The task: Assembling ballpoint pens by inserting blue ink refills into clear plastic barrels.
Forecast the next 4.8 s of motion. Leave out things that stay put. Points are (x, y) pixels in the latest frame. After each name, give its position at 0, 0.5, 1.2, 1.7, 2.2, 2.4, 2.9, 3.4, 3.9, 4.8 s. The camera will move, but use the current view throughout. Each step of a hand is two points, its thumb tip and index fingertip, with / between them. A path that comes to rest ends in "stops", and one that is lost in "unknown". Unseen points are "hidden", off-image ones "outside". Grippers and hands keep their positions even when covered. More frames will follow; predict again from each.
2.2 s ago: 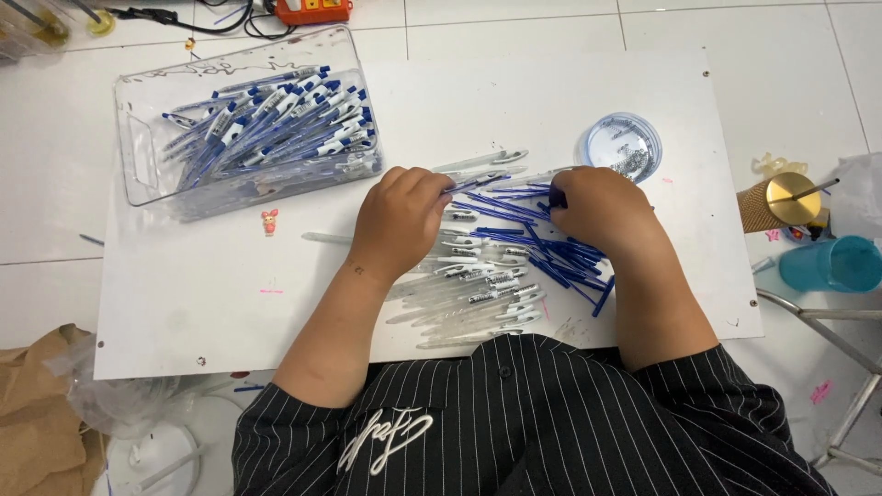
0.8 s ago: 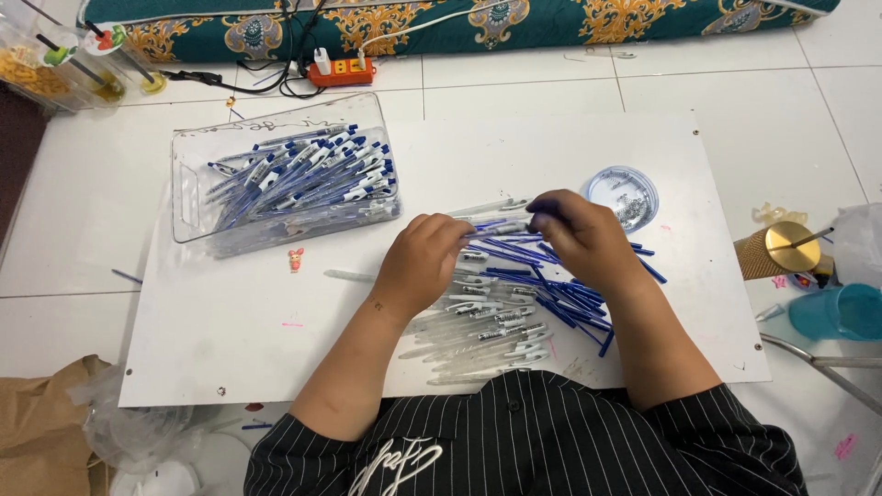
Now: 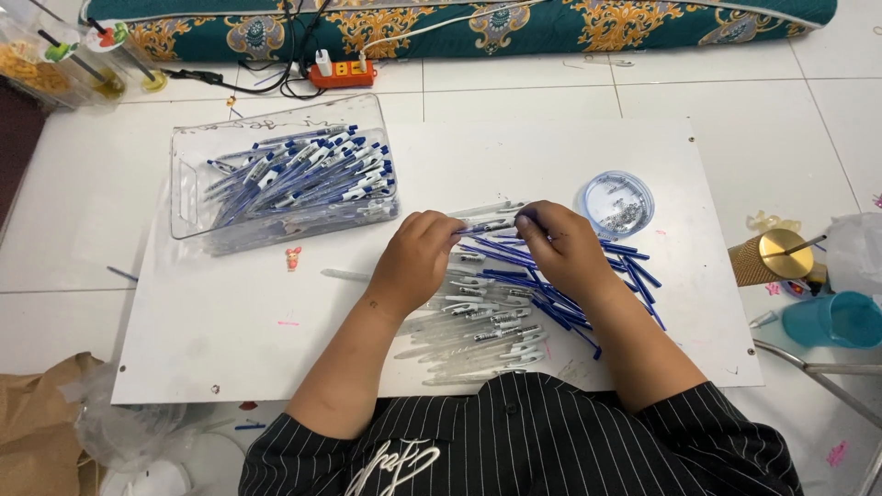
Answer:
clear pen barrel with white clip: hidden hidden hidden hidden hidden hidden (479, 209) (458, 202) (475, 224) (481, 238)
left hand: (450, 226)/(459, 218) (318, 182)/(330, 163) (474, 369)/(471, 308) (471, 366)/(472, 360) (474, 363)/(467, 362) (468, 361)/(462, 357) (413, 257)/(432, 236) (438, 219)/(448, 204) (460, 231)/(479, 212) (466, 244)/(489, 230)
right hand: (526, 215)/(521, 224) (536, 205)/(533, 200) (561, 263)/(573, 231) (591, 287)/(593, 271) (607, 274)/(607, 261) (621, 265)/(624, 254) (632, 205)/(633, 176) (602, 190)/(604, 183) (526, 229)/(520, 217) (528, 230)/(521, 219)

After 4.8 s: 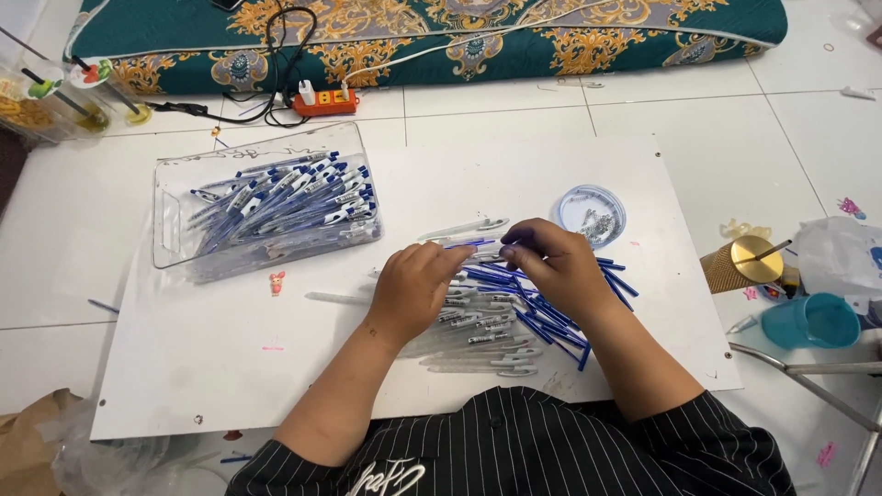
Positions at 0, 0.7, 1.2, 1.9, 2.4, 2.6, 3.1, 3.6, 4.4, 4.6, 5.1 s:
clear pen barrel with white clip: (464, 256) (426, 233) (437, 236) (443, 240) (448, 233) (439, 220) (431, 230) (433, 220) (442, 226) (445, 231) (446, 233)
left hand: (451, 263)/(472, 249) (422, 247)/(432, 232) (426, 246)/(439, 231) (436, 248)/(443, 238) (440, 248)/(445, 232) (432, 254)/(443, 225) (430, 256)/(438, 224) (425, 246)/(437, 217) (430, 244)/(441, 228) stops
right hand: (509, 248)/(502, 237) (495, 262)/(492, 234) (491, 276)/(485, 266) (489, 263)/(488, 248) (497, 244)/(489, 236) (500, 253)/(492, 241) (501, 272)/(496, 252) (528, 240)/(524, 226) (526, 255)/(520, 245) (530, 259)/(523, 247) (537, 225)/(532, 204)

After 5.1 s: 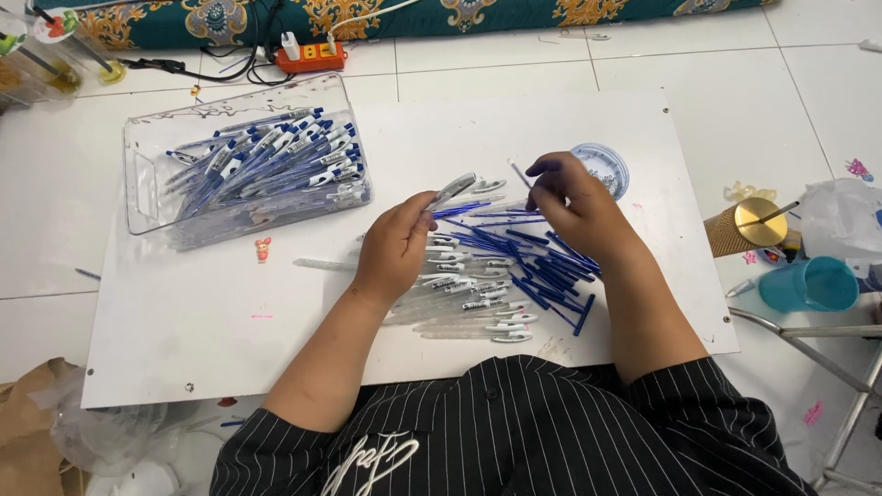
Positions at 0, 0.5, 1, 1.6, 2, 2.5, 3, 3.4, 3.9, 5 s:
clear pen barrel with white clip: (441, 198) (441, 204) (448, 208) (439, 200) (395, 179) (437, 202) (461, 219) (458, 218) (460, 217) (353, 187)
thin blue ink refill: (528, 185) (559, 177) (547, 180) (455, 195) hidden hidden hidden hidden hidden hidden
blue pen plunger: hidden hidden hidden hidden hidden (504, 203) (523, 204) (517, 200) (511, 204) hidden
left hand: (424, 210)/(438, 194) (426, 214)/(442, 200) (429, 218)/(448, 204) (420, 217)/(437, 206) (389, 200)/(399, 187) (421, 218)/(432, 201) (440, 230)/(451, 218) (440, 228)/(450, 216) (444, 230)/(448, 227) (377, 184)/(380, 182)
right hand: (538, 190)/(533, 168) (565, 179)/(542, 177) (546, 182)/(521, 180) (488, 224)/(484, 198) (517, 226)/(511, 210) (514, 212)/(511, 199) (511, 203)/(508, 199) (510, 205)/(517, 182) (514, 198)/(504, 201) (571, 153)/(567, 149)

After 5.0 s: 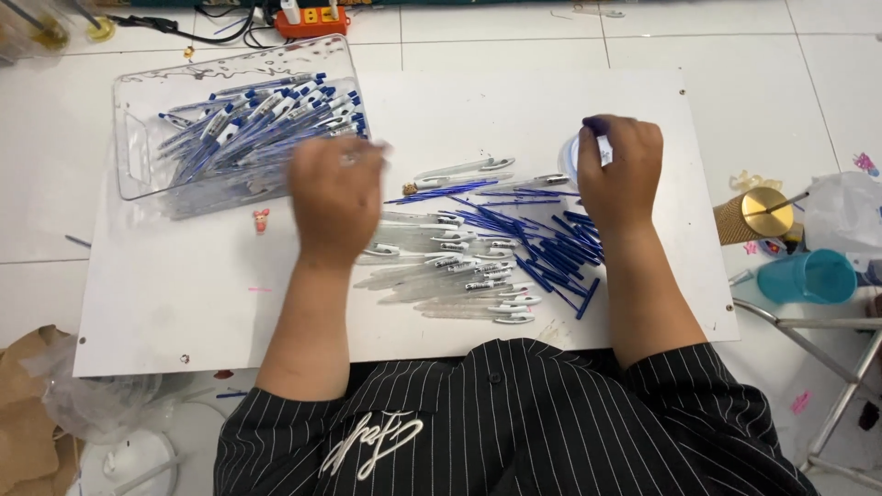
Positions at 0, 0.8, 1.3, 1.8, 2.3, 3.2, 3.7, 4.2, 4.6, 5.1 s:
clear pen barrel with white clip: hidden (430, 202) (433, 199) (447, 202) (457, 201) (442, 183) (440, 180) (449, 191) (441, 183) (448, 192)
thin blue ink refill: hidden hidden hidden hidden hidden hidden (520, 175) (545, 171) (495, 164) (471, 189)
left hand: (380, 154)/(384, 152) (426, 209)/(431, 199) (428, 206)/(433, 195) (443, 205)/(447, 193) (448, 207)/(451, 196) (439, 195)/(445, 175) (436, 192)/(440, 162) (445, 201)/(457, 184) (439, 193)/(444, 170) (447, 202)/(454, 182)
right hand: (588, 128)/(584, 123) (598, 161)/(601, 150) (598, 156)/(598, 146) (561, 153)/(559, 142) (508, 195)/(508, 185) (490, 222)/(490, 210) (525, 188)/(507, 166) (557, 170)/(534, 166) (529, 201)/(527, 186) (521, 187)/(520, 171)

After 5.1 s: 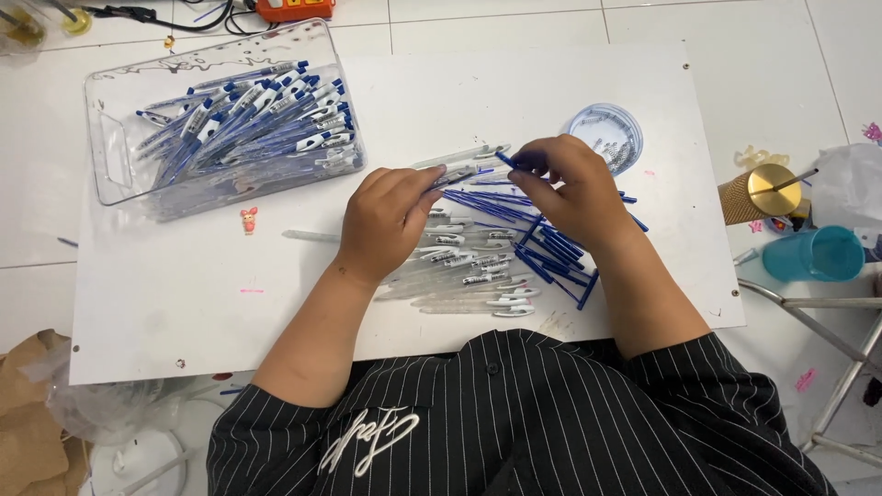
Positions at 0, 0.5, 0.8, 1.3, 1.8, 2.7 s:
blue pen plunger: (513, 164) (508, 172) (509, 171) (498, 187) (503, 167) (502, 181)
right hand: (515, 172)/(514, 156) (513, 171)/(508, 160) (514, 169)/(509, 160) (499, 183)/(492, 180) (522, 164)/(513, 157) (506, 171)/(497, 176)

